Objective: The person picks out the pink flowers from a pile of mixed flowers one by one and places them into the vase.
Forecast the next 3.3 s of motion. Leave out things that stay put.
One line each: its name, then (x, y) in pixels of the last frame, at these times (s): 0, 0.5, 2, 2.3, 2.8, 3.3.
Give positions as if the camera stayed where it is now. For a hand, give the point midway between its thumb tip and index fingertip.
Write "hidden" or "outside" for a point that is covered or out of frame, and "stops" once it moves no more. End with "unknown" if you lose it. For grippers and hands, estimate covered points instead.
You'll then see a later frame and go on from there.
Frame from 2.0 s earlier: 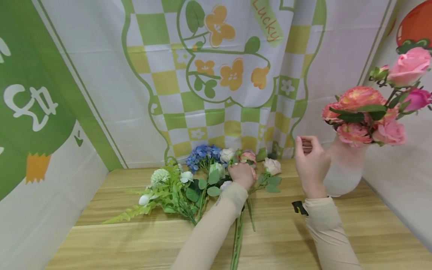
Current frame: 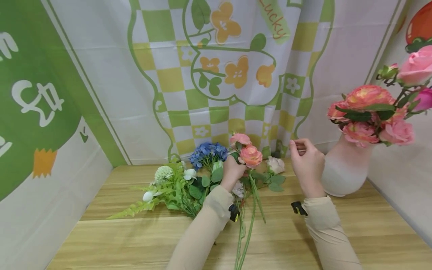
pink-orange peony stem: (247, 151) (236, 147) (221, 149) (223, 151) (224, 149) (242, 137)
left hand: (240, 162) (235, 155) (222, 158) (223, 157) (225, 158) (214, 156)
right hand: (284, 141) (278, 141) (232, 164) (233, 166) (234, 164) (247, 154)

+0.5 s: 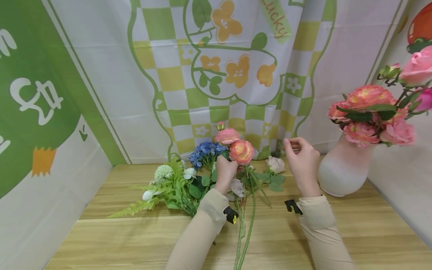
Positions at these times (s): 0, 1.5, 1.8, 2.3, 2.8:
pink-orange peony stem: (236, 147) (221, 149) (223, 150) (224, 148) (242, 137)
left hand: (235, 155) (222, 157) (223, 157) (226, 157) (214, 155)
right hand: (278, 140) (233, 163) (233, 166) (234, 164) (248, 153)

